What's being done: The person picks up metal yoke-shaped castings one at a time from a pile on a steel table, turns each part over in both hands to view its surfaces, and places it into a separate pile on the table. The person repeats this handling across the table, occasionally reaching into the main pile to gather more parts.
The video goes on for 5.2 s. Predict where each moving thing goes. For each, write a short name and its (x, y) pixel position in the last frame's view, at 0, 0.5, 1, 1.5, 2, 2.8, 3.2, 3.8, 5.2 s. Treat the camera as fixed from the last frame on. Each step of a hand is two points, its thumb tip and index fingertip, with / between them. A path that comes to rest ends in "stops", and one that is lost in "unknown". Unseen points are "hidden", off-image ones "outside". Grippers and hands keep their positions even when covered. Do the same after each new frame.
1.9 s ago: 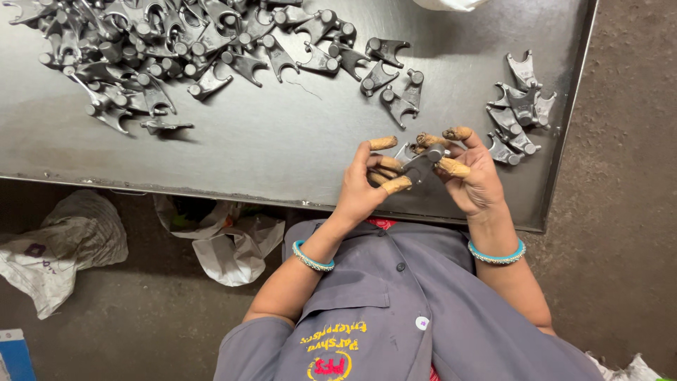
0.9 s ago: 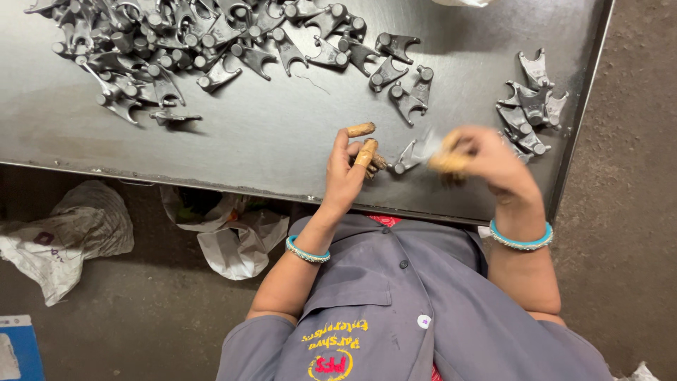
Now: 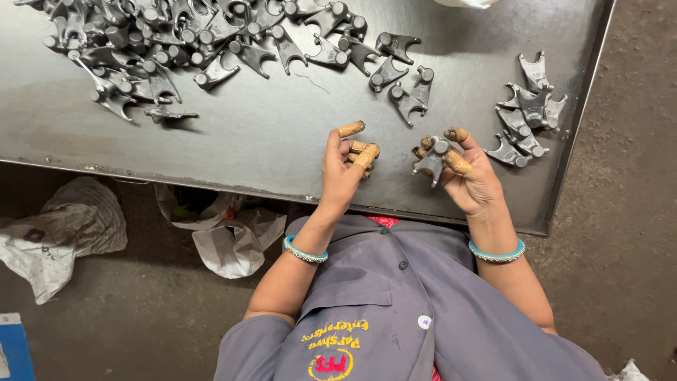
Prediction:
metal yoke casting: (432, 162) (432, 136) hidden hidden hidden hidden hidden hidden hidden
metal yoke casting: (406, 105) (406, 105) (403, 101) (408, 168) (400, 174) hidden hidden hidden hidden
metal yoke casting: (422, 88) (422, 88) (422, 88) (422, 88) (422, 88) (432, 117) hidden hidden hidden
metal yoke casting: (387, 74) (387, 74) (388, 75) (409, 119) (412, 120) (412, 120) (412, 120) (412, 120) hidden
metal yoke casting: (361, 54) (361, 54) (360, 67) (394, 128) (396, 130) (396, 130) (396, 130) (454, 122) hidden
metal yoke casting: (397, 45) (397, 45) (397, 45) (397, 45) (397, 45) (397, 45) (397, 45) (397, 45) (443, 148)
metal yoke casting: hidden hidden hidden (386, 94) (366, 121) stops
left hand: (366, 157)/(359, 128) (354, 105)/(340, 34) (342, 96)/(342, 19) (370, 145)/(370, 82) (378, 169)/(367, 115) (395, 177)/(383, 147) (393, 178)/(379, 147) (376, 186)/(360, 162) (382, 173)/(365, 155)
right hand: (449, 154)/(450, 134) (441, 125)/(438, 107) (392, 114)/(398, 87) (425, 167)/(437, 156) (408, 189)/(413, 175) (426, 126)/(430, 105) (458, 116)/(461, 98) (458, 127)/(466, 121) (439, 157)/(441, 131)

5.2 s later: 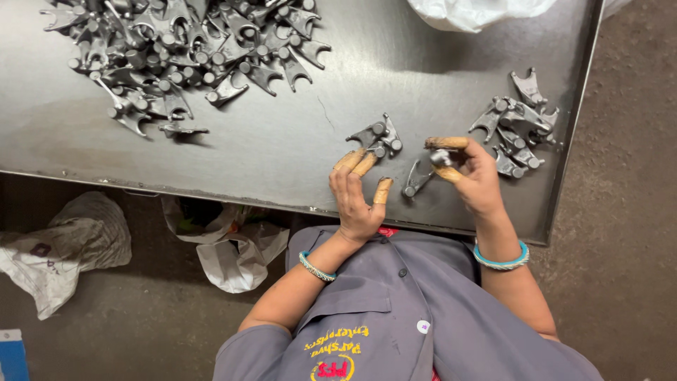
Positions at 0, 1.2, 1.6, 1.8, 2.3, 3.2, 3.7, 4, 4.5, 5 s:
metal yoke casting: (441, 159) (417, 178) (419, 175) (415, 176) (459, 114) hidden hidden hidden hidden hidden
metal yoke casting: (390, 134) (390, 134) (390, 134) (390, 134) (390, 134) (399, 174) (180, 206) (191, 261) (201, 284) hidden
metal yoke casting: (372, 152) (372, 152) (372, 152) (372, 152) (372, 152) (372, 152) (362, 160) (383, 156) (387, 154) (395, 168)
left hand: (384, 185)/(367, 167) (395, 170)/(398, 169) (392, 165)/(395, 169) (391, 163)/(393, 169) (361, 158)/(356, 151) (389, 177)/(384, 163) (196, 207)/(185, 212) (180, 252)/(174, 263) (180, 272)/(175, 279) (216, 169)/(206, 165)
right hand: (439, 169)/(440, 144) (436, 187)/(436, 163) (439, 180)/(428, 171) (432, 185)/(425, 174) (455, 142)/(461, 117) (398, 180)/(410, 159) (383, 171)/(375, 151) (400, 164)/(399, 153) (406, 162)/(411, 151) (394, 180)/(423, 153)

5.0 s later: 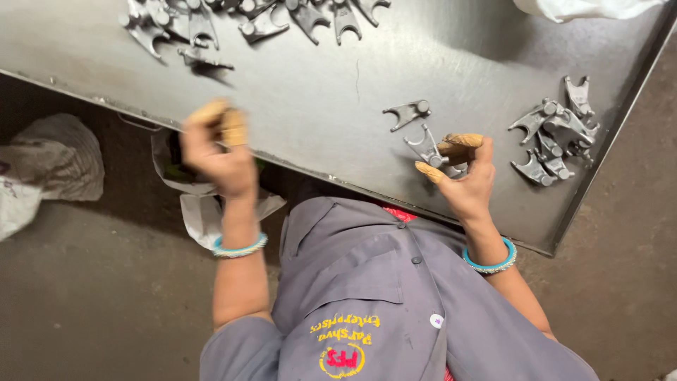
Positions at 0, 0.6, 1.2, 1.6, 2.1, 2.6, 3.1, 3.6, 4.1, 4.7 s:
metal yoke casting: (428, 151) (450, 164) (445, 167) (448, 161) (445, 175) hidden hidden hidden hidden hidden
metal yoke casting: (454, 172) (454, 172) (454, 172) (454, 172) (454, 172) (447, 171) (468, 170) (462, 171) (451, 168) (484, 153)
metal yoke casting: (408, 113) (408, 113) (408, 113) (408, 113) (408, 113) (407, 114) (432, 133) (443, 135) stops
left hand: (237, 112)/(227, 106) (429, 170)/(430, 153) (422, 175)/(424, 162) (414, 172)/(424, 145) (418, 162)/(409, 124) (398, 146)/(403, 101) (422, 168)/(430, 129) (431, 176)/(434, 157) (423, 172)/(425, 161) (420, 165)/(419, 150)
right hand: (419, 165)/(456, 142) (476, 163)/(458, 162) (483, 168)/(449, 168) (450, 182)/(454, 167) (448, 198)/(450, 185) (450, 183)/(443, 156) (476, 181)/(489, 157) (471, 178)/(477, 153) (461, 177)/(454, 172) (485, 166)/(491, 160)

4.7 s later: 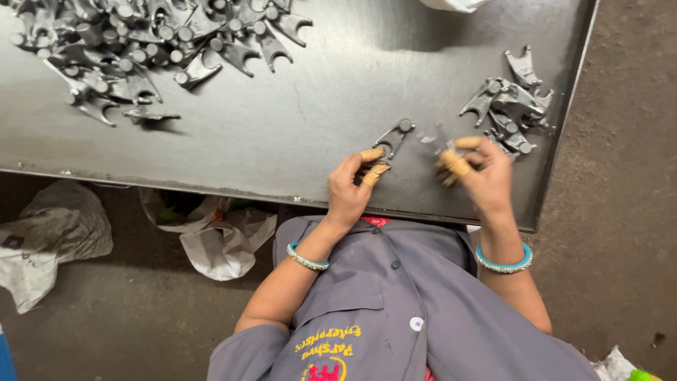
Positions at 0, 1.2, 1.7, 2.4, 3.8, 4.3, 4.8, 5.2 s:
metal yoke casting: (394, 137) (418, 142) hidden hidden hidden hidden hidden hidden
bunch of metal yoke castings: hidden (63, 76) (63, 76) (121, 69) (340, 136) stops
left hand: (382, 167)/(378, 153) (364, 157)/(360, 143) (140, 32)/outside (174, 54)/(109, 25) (144, 83)/(70, 58) unknown
right hand: (449, 154)/(455, 147) (416, 154)/(435, 122) (498, 166)/(505, 159) (457, 198)/(473, 185) (386, 151)/(380, 131) (419, 140)/(421, 127) (425, 134)/(424, 124) (424, 142)/(436, 133)

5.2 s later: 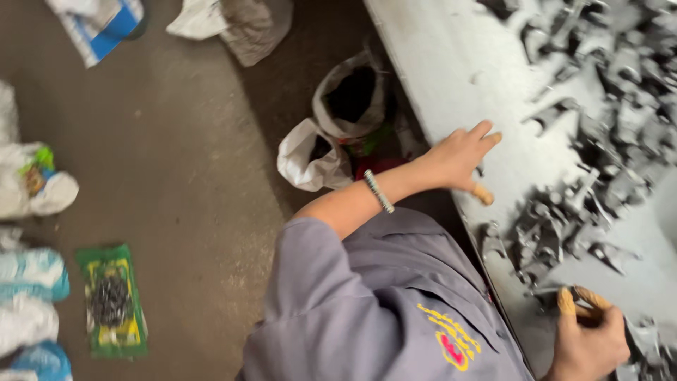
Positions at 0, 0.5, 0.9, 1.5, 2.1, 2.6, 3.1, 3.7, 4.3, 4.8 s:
bunch of metal yoke castings: (555, 228) (554, 224) (547, 218) (574, 218) stops
metal yoke casting: (552, 300) (535, 305) (539, 303) (554, 304) (540, 304) (541, 306) (543, 299) (521, 284) hidden hidden
metal yoke casting: (611, 255) (611, 255) (611, 255) (611, 255) (611, 255) (611, 255) (611, 255) (611, 255) (589, 260) (567, 304)
metal yoke casting: hidden hidden hidden hidden hidden hidden hidden hidden (507, 242) (541, 276)
left hand: (489, 206)/(500, 133) (509, 246)/(534, 181) (520, 220)/(546, 163) (537, 241)/(564, 208) (544, 279)/(555, 277) (537, 277)/(545, 278) (538, 271)/(538, 281) (534, 269)/(540, 253) (498, 258)/(519, 235) (530, 283)/(548, 266)
right hand: (563, 297)/(579, 304) (551, 322)/(575, 327) (524, 310)/(564, 313) (532, 305)/(586, 327) (526, 310)/(580, 328) (536, 316)/(584, 334) (559, 326)/(555, 314) (535, 306)/(534, 306) (576, 265)/(603, 254) (585, 331)/(614, 324)

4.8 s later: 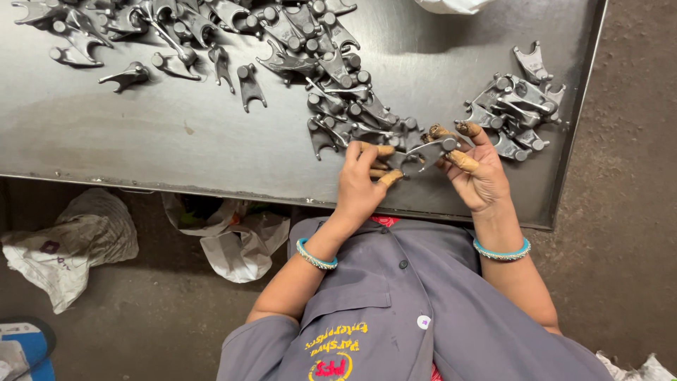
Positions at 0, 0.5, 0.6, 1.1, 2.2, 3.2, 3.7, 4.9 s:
metal yoke casting: (432, 151) (422, 158) (421, 160) (515, 86) hidden hidden hidden hidden
metal yoke casting: (408, 135) (408, 135) (408, 135) (408, 135) (412, 130) (428, 166) (436, 160) hidden
metal yoke casting: hidden hidden hidden hidden (391, 155) (391, 155) (391, 155) (433, 155)
left hand: (397, 172)/(388, 151) (401, 175)/(397, 163) (398, 174)/(395, 162) (390, 171)/(387, 157) (387, 177)/(382, 166) (384, 174)/(377, 163) stops
right hand: (456, 154)/(463, 125) (431, 162)/(429, 144) (431, 168)/(431, 151) (528, 101)/(541, 92) (427, 130)/(420, 112) (429, 181)/(445, 160) (460, 158)/(448, 161) (429, 169)/(438, 142)

